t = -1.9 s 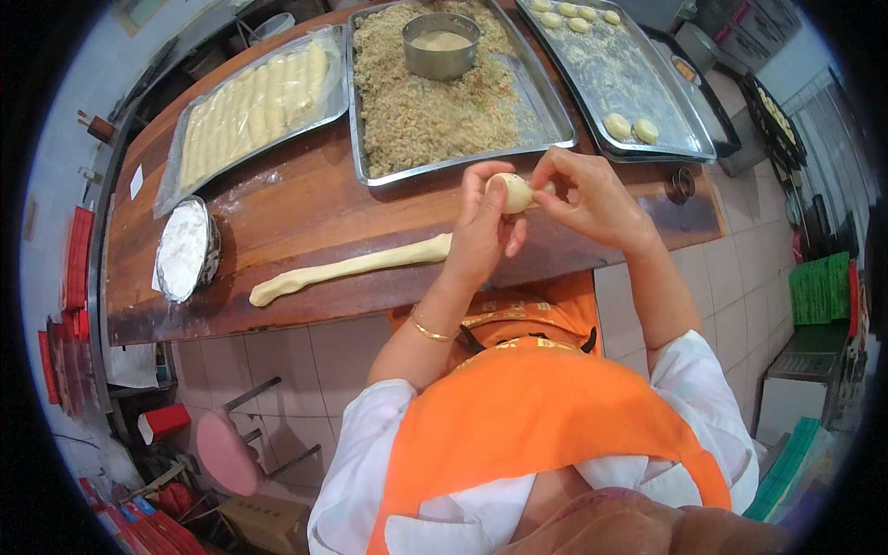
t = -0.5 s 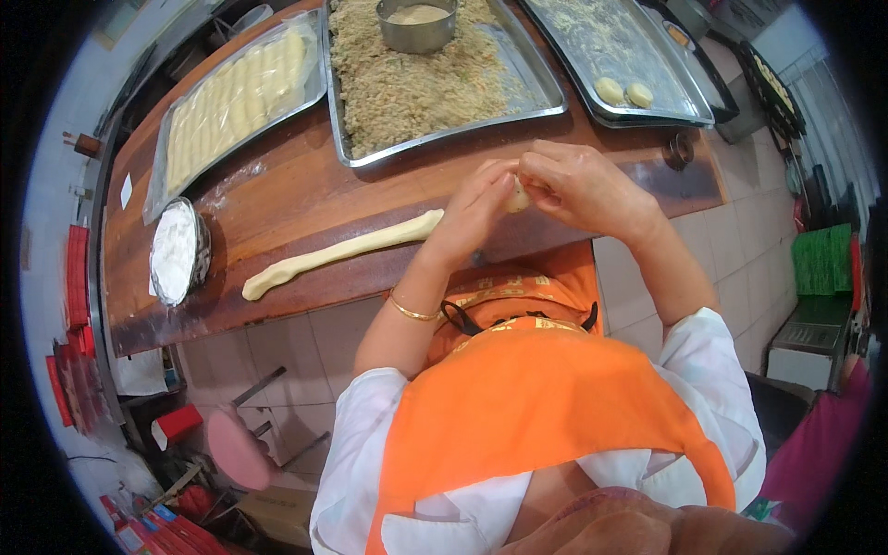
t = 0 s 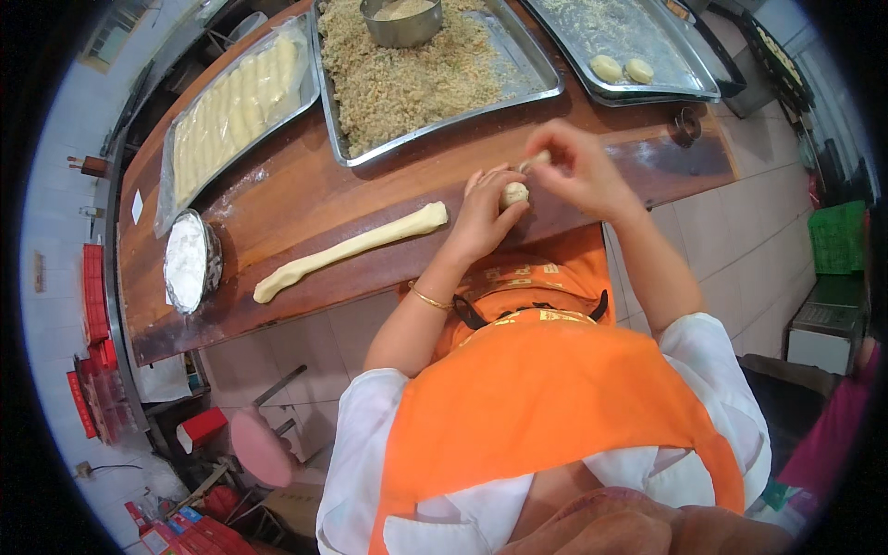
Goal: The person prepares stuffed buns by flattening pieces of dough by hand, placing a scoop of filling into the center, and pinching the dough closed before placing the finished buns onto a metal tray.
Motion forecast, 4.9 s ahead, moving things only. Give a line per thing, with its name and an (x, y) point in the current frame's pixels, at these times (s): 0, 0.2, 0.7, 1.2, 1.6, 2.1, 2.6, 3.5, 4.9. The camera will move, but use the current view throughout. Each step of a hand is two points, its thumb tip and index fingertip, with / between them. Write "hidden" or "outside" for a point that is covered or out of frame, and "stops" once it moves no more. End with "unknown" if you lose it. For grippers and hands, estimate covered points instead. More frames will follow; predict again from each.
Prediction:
round stuffed bun: (515, 194) (511, 195) (505, 199) (500, 203) (504, 195) (540, 151) (663, 76) stops
long dough log: (352, 246) (352, 246) (352, 246) (352, 246) (352, 246) (352, 246) (352, 246) (341, 252) (335, 253)
small dough scrap: (538, 158) (545, 153) (559, 141) stops
left hand: (524, 208)/(518, 176) (521, 197)/(517, 169) (538, 165)/(538, 130) (528, 162)/(526, 129) (513, 202)/(499, 168) (482, 143)/(516, 146) (441, 179)/(465, 179) (404, 255)/(391, 219) (420, 236)/(409, 216)
right hand: (540, 174)/(531, 157) (562, 168)/(550, 148) (596, 158)/(594, 136) (590, 165)/(586, 146) (570, 176)/(557, 162) (550, 169)/(546, 118) (659, 88)/(663, 67) (441, 213)/(432, 194) (428, 212)/(430, 220)

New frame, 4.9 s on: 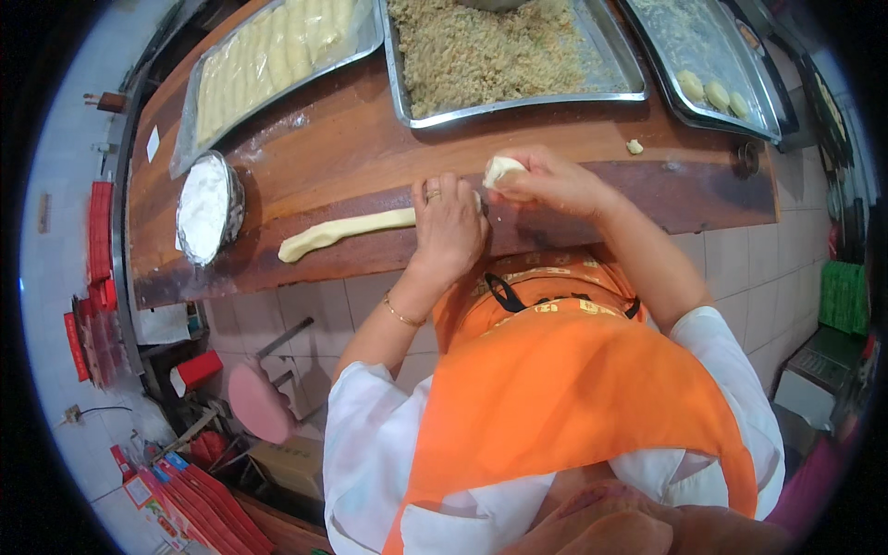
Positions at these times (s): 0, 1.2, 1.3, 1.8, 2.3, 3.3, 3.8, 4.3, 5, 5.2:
long dough log: (380, 221) (382, 222) (374, 222) (377, 213) (422, 194) (413, 215) (390, 214) stops
round stuffed bun dough: (502, 172) (536, 194) (532, 196) (532, 194) (531, 192) (523, 189) (535, 198) (546, 207) (550, 203) (551, 202)
left hand: (475, 214)/(466, 191) (474, 199)/(477, 172) (414, 212)/(408, 181) (312, 249)/(303, 227) (385, 175)/(374, 146) (307, 233)/(312, 202) (594, 172)/(598, 134) (586, 170)/(593, 128) (573, 197)/(575, 152) (549, 201)/(551, 173)
right hand: (500, 196)/(496, 202) (547, 186)/(535, 177) (537, 184)/(524, 173) (487, 179)/(465, 169) (406, 213)/(380, 166) (536, 180)/(523, 160) (641, 174)/(638, 155) (662, 166)/(661, 147) (613, 146)/(608, 133) (577, 74)/(573, 55)

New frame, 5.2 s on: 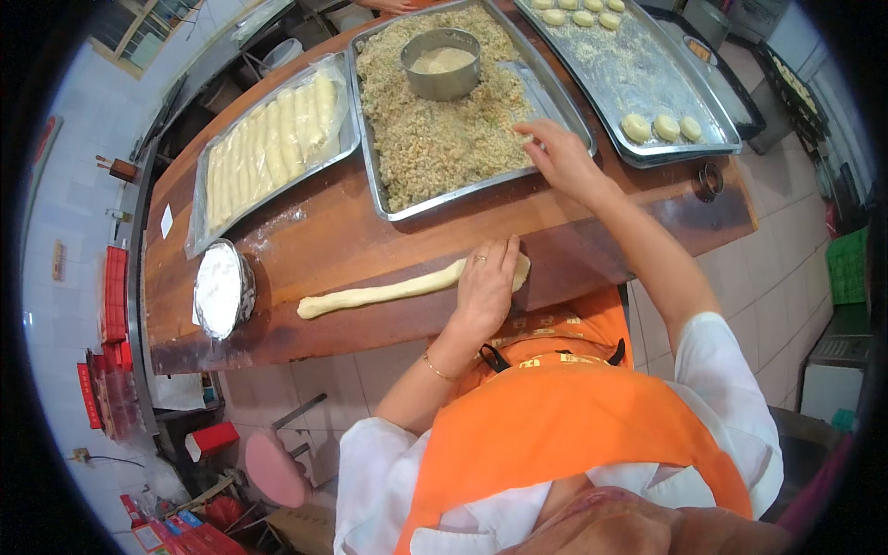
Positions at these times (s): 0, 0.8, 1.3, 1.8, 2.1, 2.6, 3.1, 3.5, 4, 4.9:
round stuffed bun dough: (516, 271) (470, 257) (469, 265) (473, 271) (475, 274) (475, 276) (465, 263) (461, 241) (481, 139) (466, 127)
scoop of filling: hidden hidden (489, 134) (502, 108) (504, 96) (509, 99) (516, 104) (523, 99) (496, 100) hidden
left hand: (519, 269)/(517, 244) (465, 254)/(484, 237) (467, 262)/(481, 245) (470, 263)/(485, 248) (470, 266)/(484, 249) (470, 266)/(485, 251) (458, 253)/(474, 239) (456, 231)/(470, 217) (459, 126)/(475, 117) (467, 122)/(473, 114)
right hand: (527, 147)/(521, 130) (496, 116)/(500, 118) (484, 156)/(481, 131) (498, 83)/(491, 98) (494, 82)/(503, 110) (512, 75)/(491, 91) (509, 77)/(502, 96) (527, 69)/(515, 87) (486, 108)/(483, 90) (483, 140)/(475, 123)

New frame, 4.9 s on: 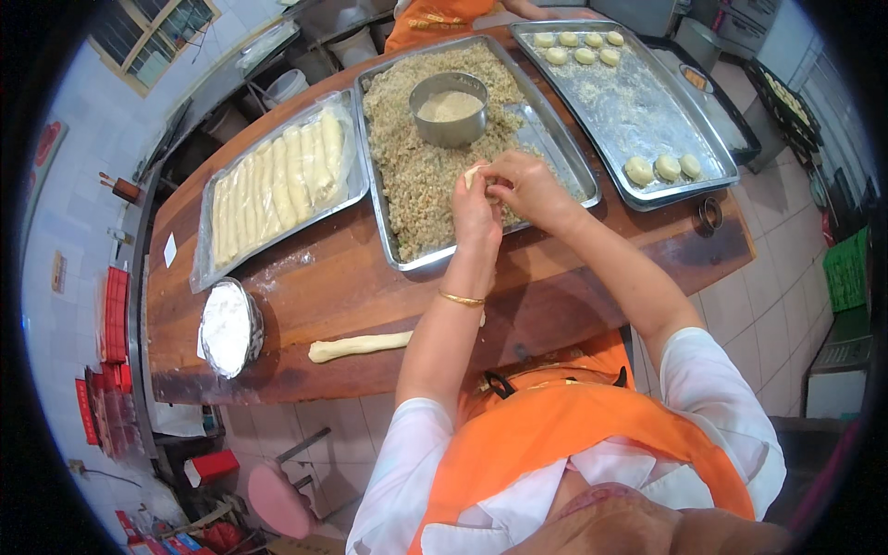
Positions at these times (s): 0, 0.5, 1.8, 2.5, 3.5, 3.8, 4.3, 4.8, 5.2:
round stuffed bun dough: (476, 178) (475, 186) (494, 233) (504, 255) (547, 265) (554, 270) (557, 268) (552, 274) (559, 276)
left hand: (475, 170)/(481, 161) (457, 167)/(482, 160) (468, 204)/(486, 202) (468, 226)/(501, 212) (512, 255)/(545, 235) (522, 259)/(549, 239) (519, 253)/(552, 242) (519, 265)/(552, 253) (537, 271)/(557, 256)
right hand: (492, 189)/(484, 172) (484, 197)/(474, 185) (488, 231)/(471, 204) (507, 285)/(480, 231) (535, 266)/(522, 219) (531, 274)/(512, 264) (551, 255)/(513, 248) (565, 250)/(510, 247) (573, 252)/(518, 251)

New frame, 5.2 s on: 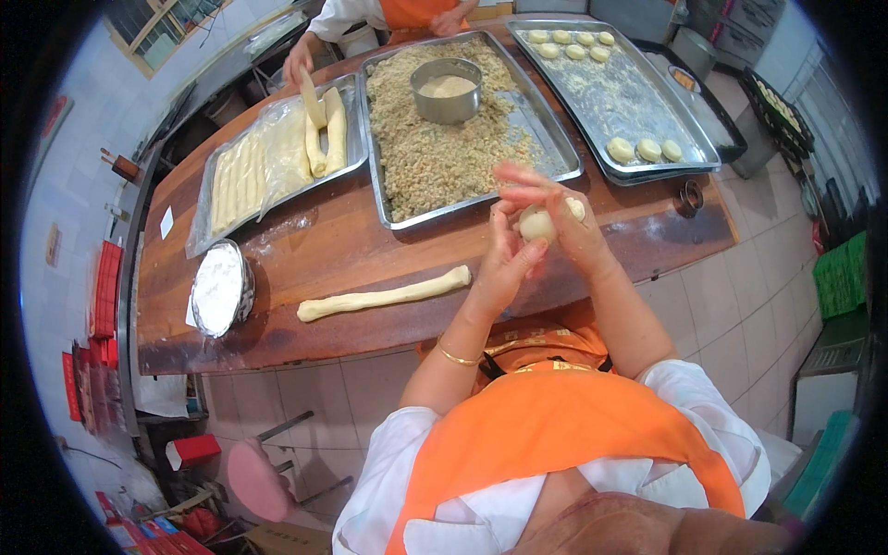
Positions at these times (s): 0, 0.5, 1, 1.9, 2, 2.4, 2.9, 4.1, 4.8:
round stuffed bun dough: (541, 223) (547, 234) (547, 236) (508, 232) (509, 230) (489, 236) (498, 241) (528, 257) (527, 260)
left hand: (520, 215)/(540, 211) (520, 226)/(543, 226) (539, 237)/(539, 212) (492, 209)/(516, 206) (483, 208)/(516, 206) (467, 215)/(504, 207) (487, 225)/(513, 226) (536, 261)/(533, 235) (544, 236)/(548, 204)
right hand: (552, 194)/(503, 200) (560, 200)/(502, 217) (561, 199)/(505, 224) (531, 224)/(538, 218) (536, 223)/(539, 214) (529, 227)/(531, 216) (525, 237)/(526, 229) (557, 238)/(548, 217) (591, 235)/(589, 221)

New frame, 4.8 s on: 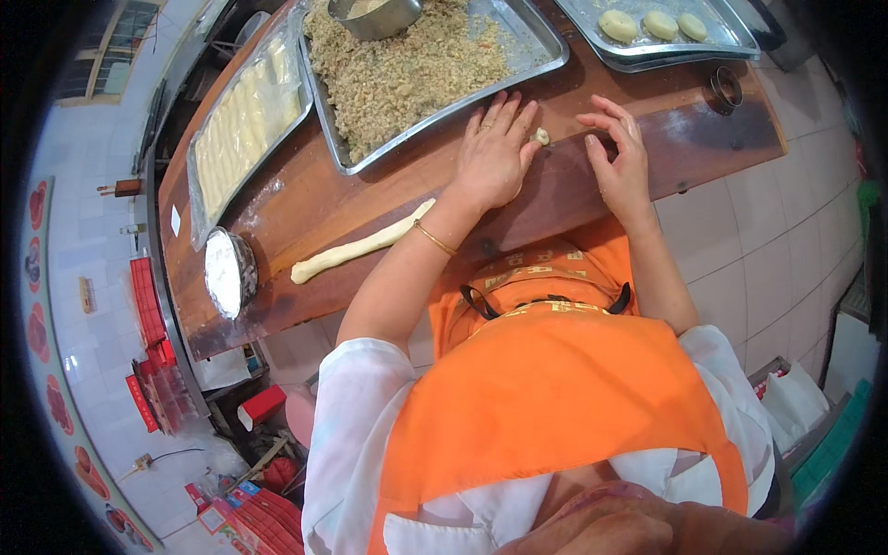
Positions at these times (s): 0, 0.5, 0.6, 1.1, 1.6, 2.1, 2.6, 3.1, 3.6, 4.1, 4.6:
long dough log: (365, 246) (365, 246) (365, 246) (365, 246) (365, 246) (365, 246) (363, 245) (347, 251) (350, 251) (342, 252) (342, 252)
round stuffed bun dough: (507, 180) (507, 182) (504, 182) (507, 152) (734, 27) (714, 27) stops
short dough piece: hidden hidden hidden hidden hidden hidden hidden hidden hidden (441, 198) (445, 238)
left hand: (533, 143)/(531, 103) (526, 187)/(517, 141) (520, 197)/(509, 150) (459, 145)/(502, 126) (428, 193)/(448, 184) (431, 187)/(451, 179) (418, 237)/(401, 206) (407, 237)/(398, 225) (420, 224)/(415, 216) (435, 216)/(425, 176) (432, 230)/(427, 223)
right hand: (592, 138)/(585, 120) (594, 153)/(584, 140) (580, 156)/(569, 143) (509, 180)/(505, 124) (722, 33)/(730, 16) (717, 21)/outside (514, 153)/(506, 147) (407, 231)/(408, 215) (425, 229)/(434, 217) (432, 208)/(434, 196) (542, 145)/(534, 129)

